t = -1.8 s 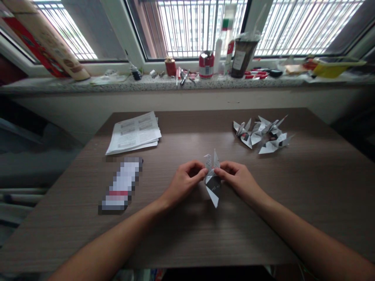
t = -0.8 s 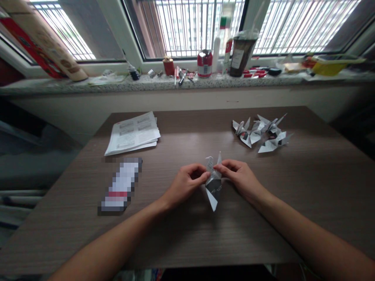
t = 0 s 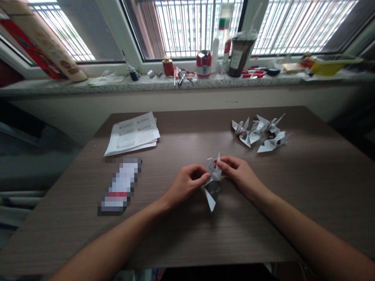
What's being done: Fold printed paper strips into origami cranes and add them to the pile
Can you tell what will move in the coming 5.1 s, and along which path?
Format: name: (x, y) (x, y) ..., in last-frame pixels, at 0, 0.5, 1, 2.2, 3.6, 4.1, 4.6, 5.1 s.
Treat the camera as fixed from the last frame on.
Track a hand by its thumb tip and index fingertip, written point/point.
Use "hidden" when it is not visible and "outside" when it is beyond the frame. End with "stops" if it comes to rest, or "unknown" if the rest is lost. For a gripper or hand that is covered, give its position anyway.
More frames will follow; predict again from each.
printed paper crane with dark wing patches: (213, 183) (206, 172) (208, 170) (212, 167) stops
left hand: (212, 175)/(210, 179) (204, 164)/(202, 169) (204, 164)/(202, 168) (204, 165)/(204, 163) stops
right hand: (217, 162)/(215, 164) (212, 172)/(215, 180) (211, 173)/(212, 175) (218, 166)/(216, 167) (219, 164)/(221, 168) (220, 164)/(222, 167) (220, 164)/(220, 168) (221, 164)/(218, 167)

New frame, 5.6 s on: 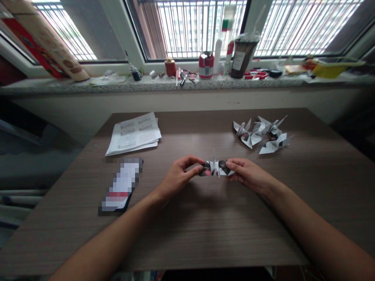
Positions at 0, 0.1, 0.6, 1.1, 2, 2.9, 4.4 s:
printed paper crane with dark wing patches: (215, 168) (215, 168) (215, 173) (216, 172) (212, 167) (216, 170) (238, 141)
left hand: (204, 167)/(205, 165) (204, 167)/(204, 165) (208, 173)/(209, 169) (209, 175)/(209, 169) (204, 169)/(205, 164) (202, 165)/(204, 162) (199, 169)/(204, 165)
right hand: (225, 164)/(223, 168) (225, 164)/(223, 168) (222, 170)/(221, 173) (223, 171)/(219, 172) (225, 164)/(222, 165) (225, 164)/(221, 158) (241, 140)/(242, 142)

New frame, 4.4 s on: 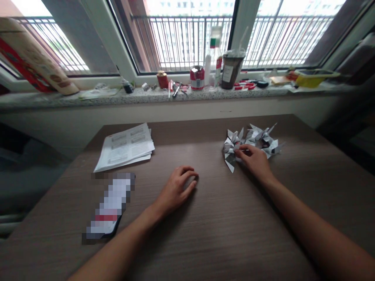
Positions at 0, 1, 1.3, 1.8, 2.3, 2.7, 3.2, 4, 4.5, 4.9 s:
printed paper crane with dark wing patches: (232, 150) (241, 141) stops
white printed paper crane: (270, 150) hidden hidden (267, 153) (262, 151) stops
left hand: (195, 182)/(200, 177) (195, 183)/(200, 178) (195, 183)/(200, 178) (195, 182)/(200, 177) (195, 183)/(200, 178) (195, 183)/(200, 178) (195, 184)/(200, 178) (147, 155)/(147, 148) (144, 159)/(144, 149) (141, 154)/(141, 154)
right hand: (235, 150)/(236, 150) (245, 137)/(246, 136) (252, 144)/(251, 144) (279, 161)/(280, 154) (273, 157)/(274, 155) (246, 176)/(243, 168) (222, 193)/(211, 179) (223, 194)/(212, 180) unknown

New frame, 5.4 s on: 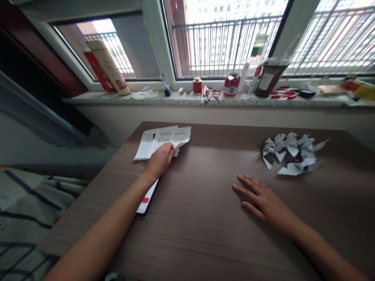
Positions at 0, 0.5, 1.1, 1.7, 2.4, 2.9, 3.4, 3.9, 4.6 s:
printed paper sheet: (170, 139) (204, 156) (226, 179) (228, 192) (234, 194) (231, 191) (229, 186) stops
left hand: (173, 151)/(175, 151) (198, 175)/(203, 174) (209, 200)/(218, 200) (218, 195)/(218, 174) (223, 215)/(228, 187) (218, 211)/(225, 185) (218, 217)/(230, 195) (218, 216)/(229, 195) (218, 211)/(229, 197)
right hand: (243, 203)/(234, 187) (248, 196)/(240, 180) (244, 198)/(235, 183) (248, 209)/(237, 195) (249, 203)/(241, 186) (254, 208)/(244, 187) (256, 207)/(245, 191) (265, 210)/(251, 193) (265, 218)/(252, 198)

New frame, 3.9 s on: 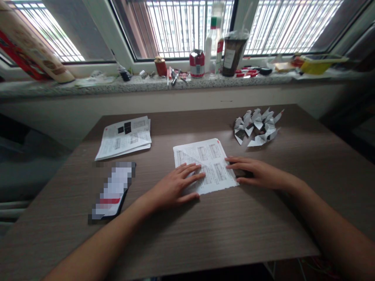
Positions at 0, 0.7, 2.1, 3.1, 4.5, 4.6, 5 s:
printed paper sheet: (204, 166) (204, 165) (205, 164) (207, 171) (207, 173) stops
left hand: (198, 198)/(206, 176) (197, 193)/(207, 177) (190, 169)/(191, 164) (192, 172)/(194, 164) (192, 171)/(197, 161) (192, 171)/(196, 160) (191, 174)/(197, 164)
right hand: (239, 182)/(226, 170) (240, 188)/(227, 174) (227, 163)/(229, 165) (227, 168)/(220, 158) (226, 162)/(224, 158) stops

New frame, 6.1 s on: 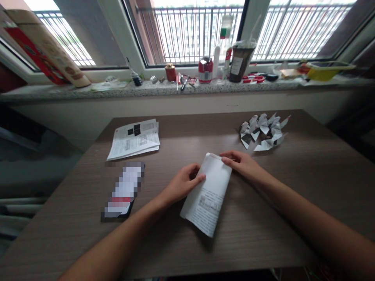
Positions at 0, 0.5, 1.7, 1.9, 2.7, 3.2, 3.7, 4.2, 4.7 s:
printed paper sheet: (207, 193) (219, 200) (226, 204) (227, 205) (225, 204) stops
left hand: (206, 176)/(204, 178) (214, 168)/(213, 168) (213, 168)/(210, 168) (212, 167)/(211, 168) (210, 165)/(209, 167) (209, 164)/(209, 166) (208, 164)/(206, 166) (207, 162)/(206, 164) (207, 162)/(204, 167)
right hand: (222, 159)/(219, 157) (223, 164)/(224, 165) (224, 168)/(226, 168) (224, 168)/(227, 168) (226, 163)/(225, 164) (227, 164)/(228, 166) (227, 163)/(225, 165) stops

